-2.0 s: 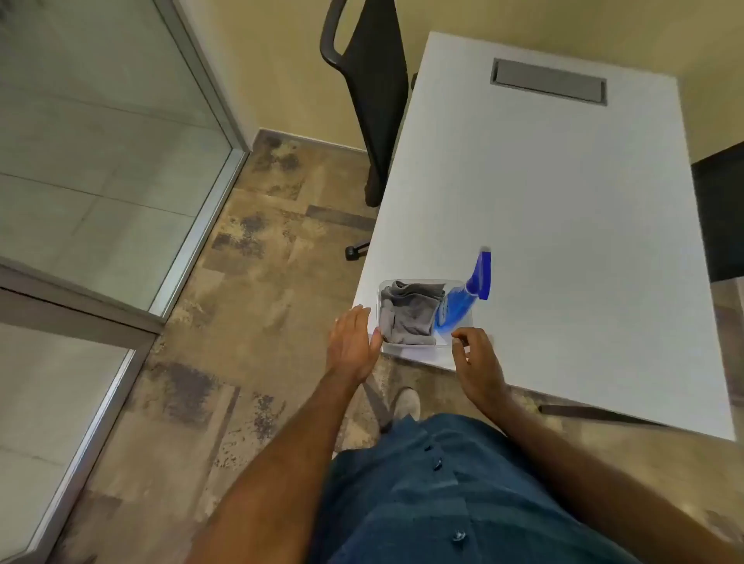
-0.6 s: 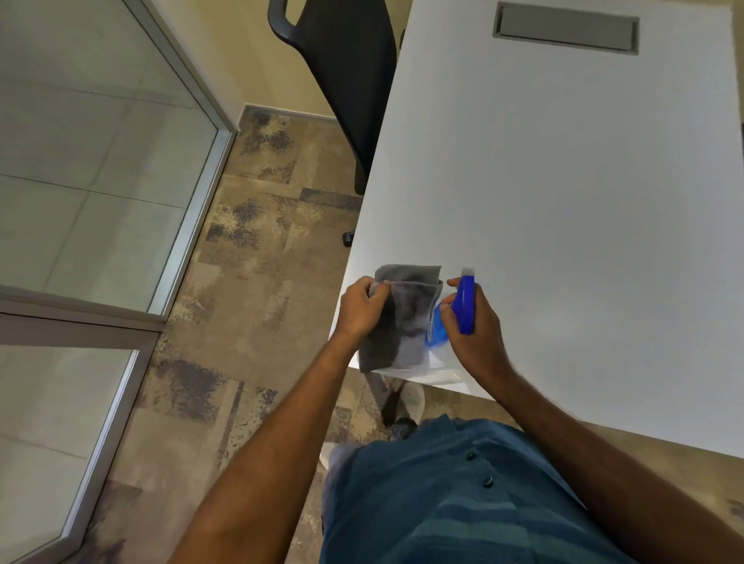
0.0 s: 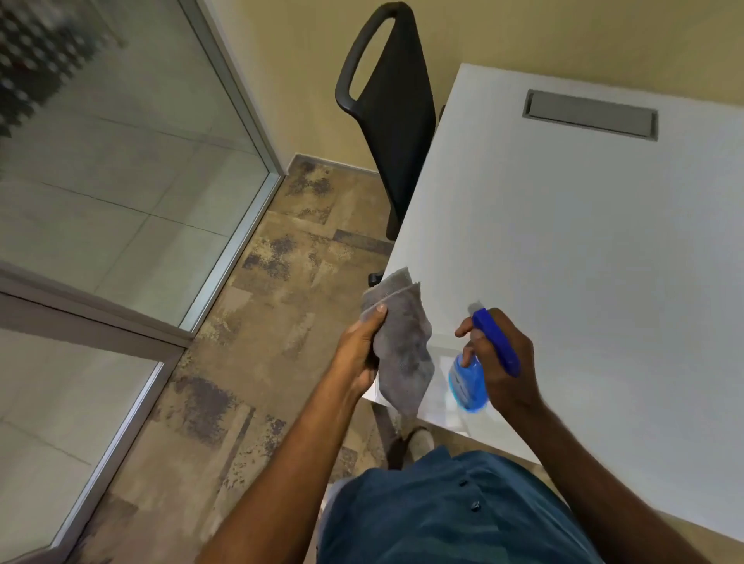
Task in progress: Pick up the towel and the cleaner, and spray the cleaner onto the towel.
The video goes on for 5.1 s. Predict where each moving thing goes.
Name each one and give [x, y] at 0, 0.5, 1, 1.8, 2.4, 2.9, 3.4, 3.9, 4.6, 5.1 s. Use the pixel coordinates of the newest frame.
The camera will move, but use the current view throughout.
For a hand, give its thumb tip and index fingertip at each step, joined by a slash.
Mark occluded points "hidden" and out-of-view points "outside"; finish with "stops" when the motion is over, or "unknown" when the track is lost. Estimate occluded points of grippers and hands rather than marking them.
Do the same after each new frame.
gray towel: [402, 343] [391, 315] [387, 319] [380, 313] [377, 313] [380, 313] [379, 307] [378, 306] stops
blue spray cleaner bottle: [479, 363] [471, 389] [475, 397] [477, 408] [481, 399] [482, 397] [508, 384] [492, 389] [485, 403] [497, 403]
left hand: [388, 308]/[397, 309] [357, 277]/[379, 283] [348, 275]/[371, 277] [334, 270]/[359, 269] [332, 267]/[356, 269] [337, 268]/[359, 270] [334, 266]/[357, 265] [331, 263]/[352, 262] [320, 261]/[343, 260] [320, 264]/[343, 262]
right hand: [475, 329]/[466, 336] [418, 326]/[439, 351] [417, 341]/[442, 367] [416, 365]/[437, 379] [434, 344]/[455, 363] [435, 344]/[450, 364] [475, 307]/[491, 344] [452, 326]/[470, 357] [430, 366]/[443, 381] [452, 343]/[477, 373]

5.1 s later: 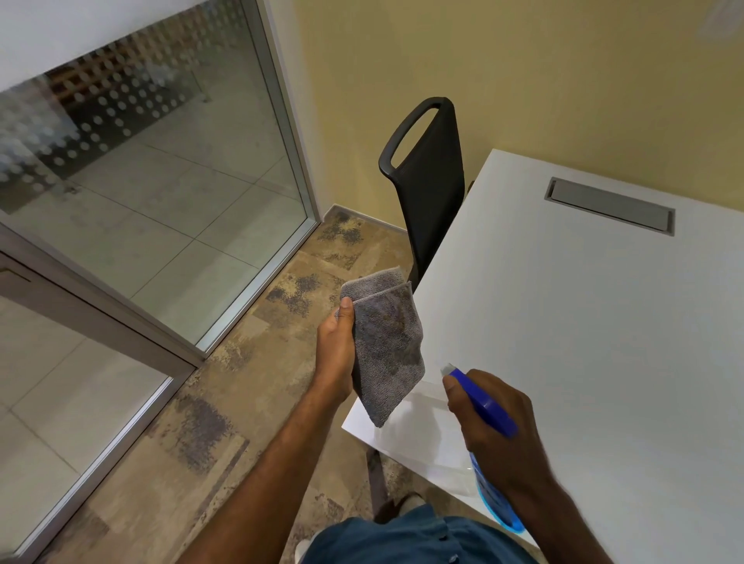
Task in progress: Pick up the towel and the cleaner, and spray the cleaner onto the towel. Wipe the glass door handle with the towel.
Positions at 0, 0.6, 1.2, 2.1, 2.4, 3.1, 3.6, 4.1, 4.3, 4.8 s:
gray towel: [386, 342] [388, 344] [389, 355] [371, 362] [346, 371] [225, 408] [158, 420] [29, 447] [5, 427] [10, 314]
blue spray cleaner bottle: [489, 451] [500, 452] [497, 406] [470, 423] [473, 424] [477, 427] [477, 427] [477, 427] hidden hidden
left hand: [346, 300]/[365, 302] [349, 299]/[368, 302] [351, 311]/[369, 311] [333, 318]/[353, 320] [309, 325]/[329, 327] [184, 360]/[206, 361] [108, 378]/[134, 377] outside/[15, 392] outside outside
right hand: [452, 383]/[472, 415] [478, 388]/[487, 418] [500, 379]/[510, 377] [459, 406]/[482, 389] [463, 419]/[498, 389] [462, 405]/[509, 390] [444, 404]/[490, 388] [1, 431]/[57, 394] outside/[13, 391] outside

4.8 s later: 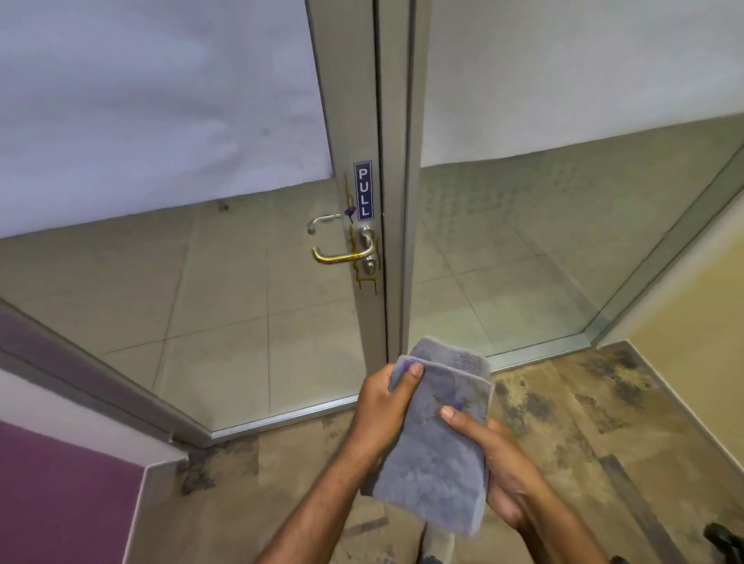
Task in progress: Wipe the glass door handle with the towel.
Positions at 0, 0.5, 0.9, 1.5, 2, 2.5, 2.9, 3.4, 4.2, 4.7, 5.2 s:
gray towel: [437, 436] [413, 309] [419, 223] [389, 178] [399, 202] [383, 193] [392, 205] [387, 175] [400, 214] [381, 237] [361, 256]
left hand: [418, 358]/[426, 369] [384, 259]/[398, 277] [330, 195]/[338, 197] [305, 123]/[305, 115] [305, 122]/[304, 119] [306, 124]/[304, 120] stops
right hand: [436, 408]/[428, 393] [406, 294]/[397, 290] [411, 207]/[414, 213] [367, 195]/[346, 166] [382, 228]/[363, 202] [361, 219]/[344, 191] [364, 231]/[347, 213] [368, 197]/[348, 177] [389, 240]/[365, 215] [377, 249]/[357, 223] [345, 268]/[354, 236]

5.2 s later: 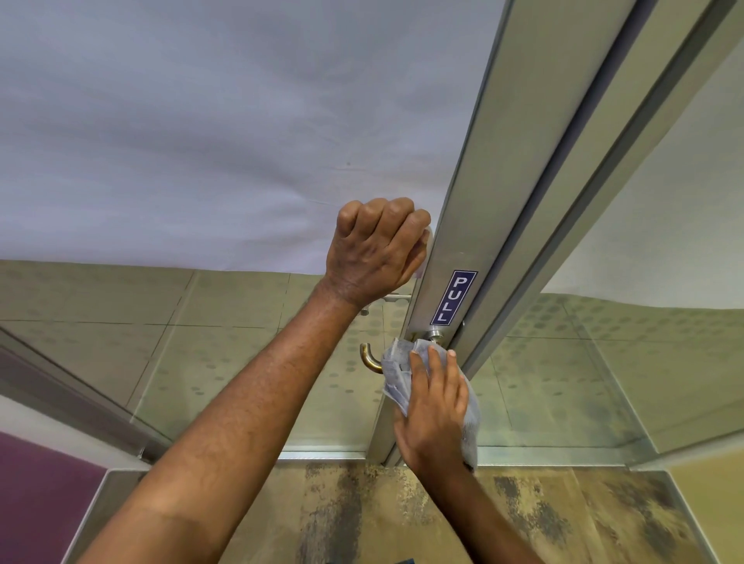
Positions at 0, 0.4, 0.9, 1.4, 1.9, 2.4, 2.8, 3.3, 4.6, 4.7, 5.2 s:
gray towel: [424, 390] [427, 388] [399, 387] [410, 379] [412, 381] [415, 379] [433, 378] [427, 379] [412, 399] [416, 398] [431, 362]
right hand: [399, 401]/[420, 354] [382, 398]/[405, 358] [343, 395]/[358, 344] [354, 377]/[364, 352] [359, 377]/[369, 347] [362, 378]/[368, 347] [408, 383]/[393, 350] [362, 374]/[379, 347] [439, 359]/[428, 358] [427, 360]/[430, 355] [424, 358]/[451, 334]

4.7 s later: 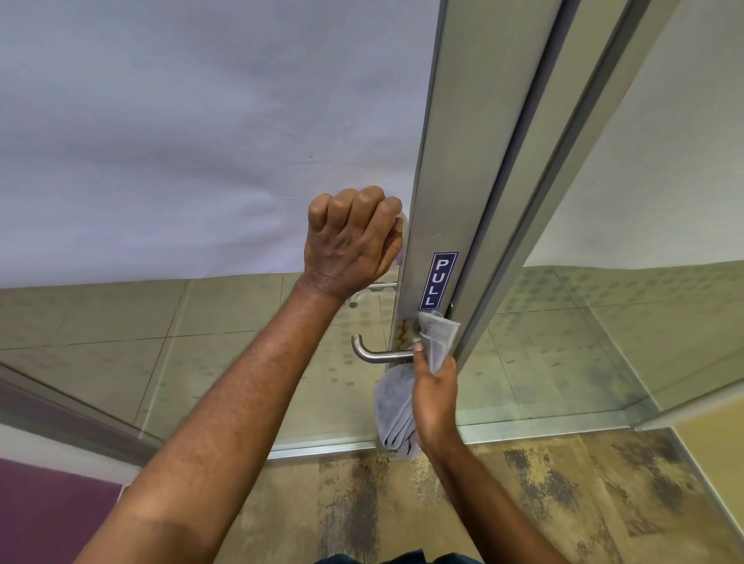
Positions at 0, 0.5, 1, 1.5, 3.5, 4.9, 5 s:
gray towel: [412, 384] [422, 346] [429, 360] [418, 384] [414, 385] [424, 358] [423, 355]
left hand: [386, 214]/[384, 206] [386, 217]/[384, 207] [388, 215]/[386, 208] [383, 217]/[380, 212] [390, 201]/[384, 150] stops
right hand: [418, 345]/[421, 340] [415, 343]/[439, 317] [421, 352]/[445, 333] [417, 381]/[430, 356] [424, 370]/[427, 357] [427, 357]/[442, 327] [423, 354]/[440, 324]

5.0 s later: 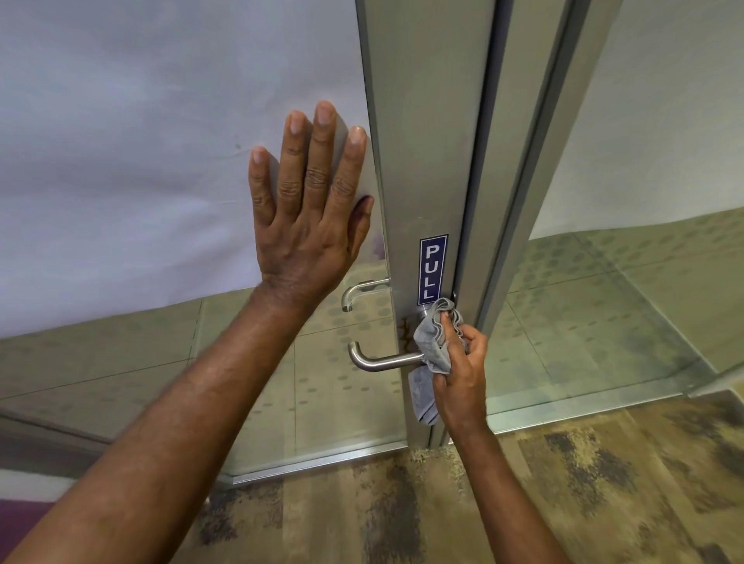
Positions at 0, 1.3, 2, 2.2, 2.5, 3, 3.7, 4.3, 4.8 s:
gray towel: [431, 354] [402, 407] [366, 397] [362, 386] [378, 361] [387, 346] [396, 361] [392, 340] [393, 357]
right hand: [431, 352]/[445, 317] [416, 388]/[418, 378] [365, 369]/[394, 361] [364, 366]/[395, 355] [363, 362]/[394, 340] [367, 373]/[396, 336] [375, 395]/[400, 363] [369, 373]/[404, 334] [374, 388]/[398, 353]

